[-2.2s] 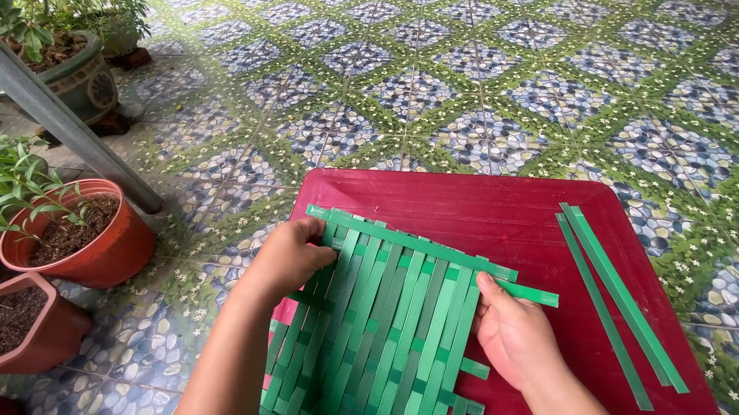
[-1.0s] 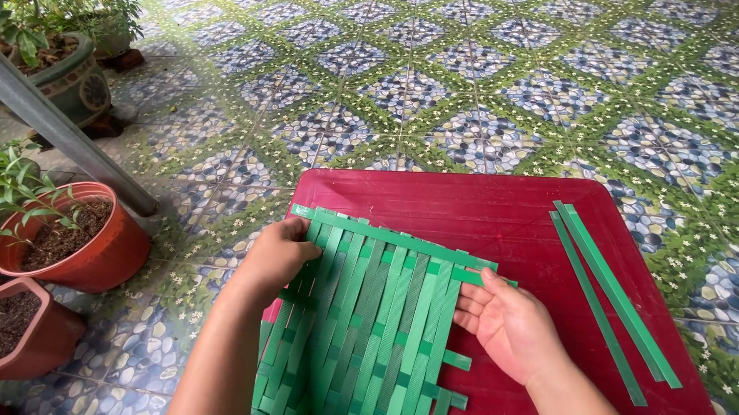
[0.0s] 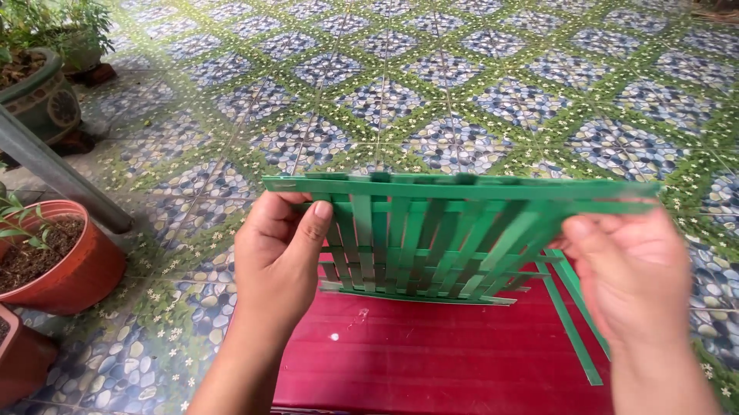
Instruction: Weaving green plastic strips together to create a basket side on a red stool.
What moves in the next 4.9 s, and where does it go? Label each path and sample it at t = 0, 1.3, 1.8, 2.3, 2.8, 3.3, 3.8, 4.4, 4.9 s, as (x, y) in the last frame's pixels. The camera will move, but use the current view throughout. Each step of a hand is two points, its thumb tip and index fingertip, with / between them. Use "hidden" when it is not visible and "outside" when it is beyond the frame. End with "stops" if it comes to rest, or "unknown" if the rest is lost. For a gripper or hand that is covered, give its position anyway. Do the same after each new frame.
woven green plastic strip panel: (427, 244) (424, 237) (432, 258) (434, 249) (430, 241) (430, 241) (432, 241) (427, 233) (418, 281)
left hand: (321, 207)/(319, 201) (317, 239)/(317, 261) (286, 215)/(297, 211) (299, 209)/(302, 218) (302, 218)/(310, 222) (305, 225)/(313, 227) (308, 226)/(314, 229) (338, 245)/(329, 242) (336, 251)/(330, 264)
right hand: (571, 230)/(603, 204) (535, 250)/(527, 247) (606, 219)/(611, 187) (622, 223)/(608, 221) (570, 240)/(558, 227) (560, 247)/(551, 237) (558, 245)/(548, 236) (541, 250)/(533, 240) (508, 261)/(500, 255)

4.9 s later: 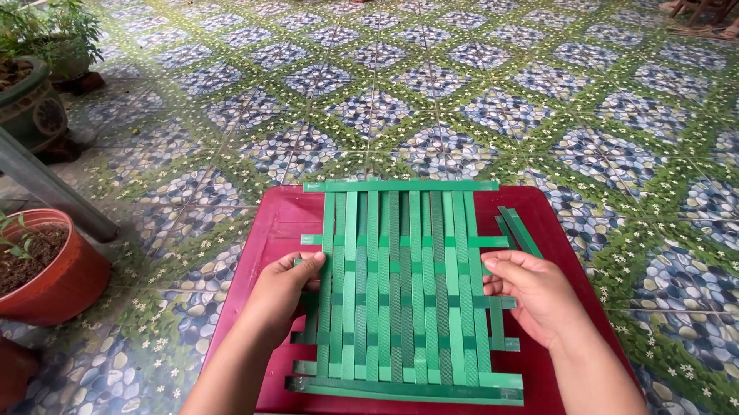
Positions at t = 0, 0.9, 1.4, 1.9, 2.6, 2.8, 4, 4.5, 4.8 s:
woven green plastic strip panel: (402, 286) (405, 242) (409, 249) (411, 259) (412, 257) (409, 254) (407, 260) stops
left hand: (322, 256)/(316, 270) (309, 250)/(311, 247) (323, 260)/(318, 258) (325, 269)/(311, 268) (326, 267)/(314, 267) (325, 266)/(312, 265) (326, 332)/(321, 327) (330, 333)/(326, 326) (305, 339)/(326, 310)
right hand: (488, 265)/(481, 259) (512, 248)/(507, 233) (495, 273)/(499, 256) (490, 291)/(489, 264) (487, 293)/(498, 272) (489, 286)/(507, 253) (487, 291)/(506, 258) (487, 293)/(492, 279) (487, 293)/(500, 265)

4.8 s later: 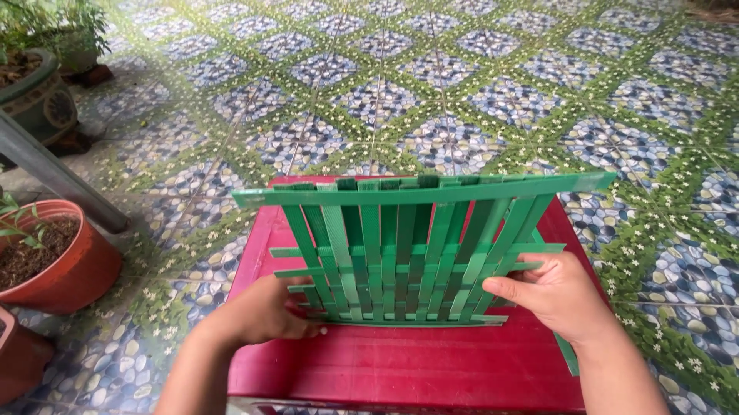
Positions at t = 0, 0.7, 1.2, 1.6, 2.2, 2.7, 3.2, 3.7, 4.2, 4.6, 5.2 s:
woven green plastic strip panel: (409, 256) (412, 257) (410, 247) (411, 240) (407, 240) (413, 245) stops
left hand: (308, 329)/(329, 301) (319, 323)/(321, 298) (327, 319)/(329, 308) (322, 322)/(320, 329) (325, 322)/(320, 327) (282, 322)/(304, 241) (332, 308)/(326, 276) (330, 311)/(321, 310) (332, 308)/(325, 305) (331, 311)/(316, 312) (332, 308)/(307, 313)
right hand: (490, 285)/(505, 257) (491, 287)/(512, 254) (501, 326)/(512, 322) (496, 322)/(516, 323) (483, 322)/(485, 310) (487, 308)/(495, 311) (481, 305)/(489, 303) (492, 308)/(498, 311) (492, 309)/(493, 303) (491, 315)/(509, 282) (488, 311)/(499, 317)

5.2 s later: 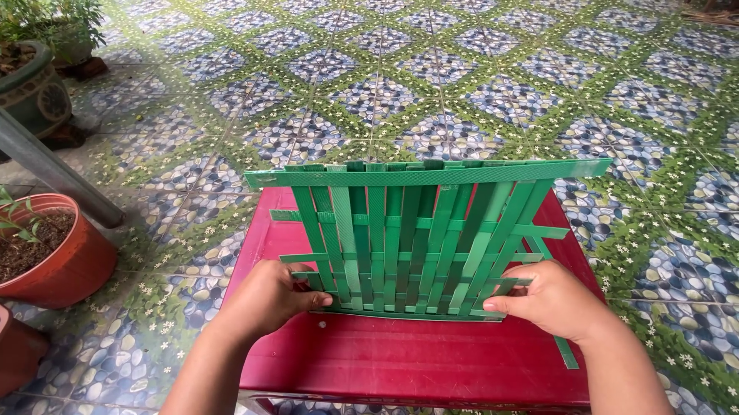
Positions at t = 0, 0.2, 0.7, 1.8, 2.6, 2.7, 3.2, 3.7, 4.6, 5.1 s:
left hand: (331, 301)/(305, 306) (331, 304)/(298, 306) (327, 298)/(295, 300) (328, 300)/(289, 298) (329, 301)/(306, 303) (329, 301)/(312, 302) (319, 277)/(317, 274) (316, 286)/(313, 279) (297, 263)/(305, 269) (333, 279)/(314, 287)
right hand: (486, 304)/(496, 311) (485, 304)/(495, 309) (485, 302)/(489, 308) (484, 307)/(486, 310) (483, 309)/(503, 313) (485, 307)/(494, 298) (485, 292)/(503, 297) (494, 296)/(500, 300) (518, 273)/(514, 275) (514, 276)/(509, 276)

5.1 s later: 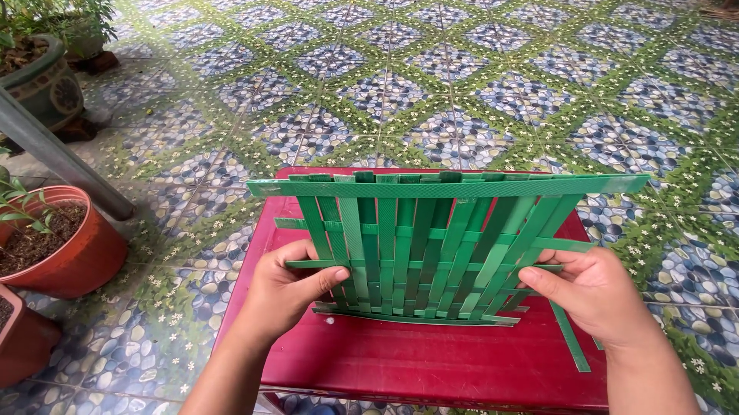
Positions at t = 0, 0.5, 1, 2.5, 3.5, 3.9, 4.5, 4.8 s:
left hand: (344, 274)/(324, 282) (312, 250)/(317, 276) (316, 250)/(315, 273) (282, 241)/(314, 218) (297, 238)/(306, 253) (299, 243)/(306, 257) (304, 244)/(309, 256) (303, 241)/(311, 252)
right hand: (527, 275)/(522, 274) (536, 273)/(524, 276) (535, 283)/(525, 285) (543, 270)/(530, 240) (556, 262)/(547, 249) (551, 266)/(538, 255) (547, 258)/(535, 254) (582, 238)/(576, 212)

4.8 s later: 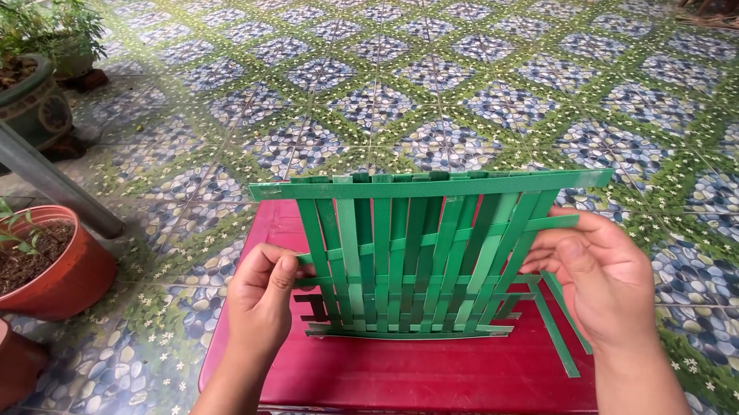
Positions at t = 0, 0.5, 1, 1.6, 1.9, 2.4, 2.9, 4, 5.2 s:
woven green plastic strip panel: (416, 258) (415, 263) (407, 264) (406, 267) (405, 268) (401, 270) stops
left hand: (289, 257)/(297, 268) (281, 253)/(293, 254) (266, 248)/(278, 251) (262, 247)/(276, 248) (256, 246)/(271, 248) (244, 245)/(261, 242) (242, 247)/(261, 241) (239, 243)/(257, 237) (247, 251)/(262, 238)
right hand: (563, 245)/(556, 220) (558, 244)/(549, 237) (553, 243)/(544, 235) (555, 244)/(546, 236) (554, 245)/(545, 237) (556, 241)/(547, 233) (555, 240)/(543, 232) (558, 238)/(549, 232) (582, 238)/(571, 217)

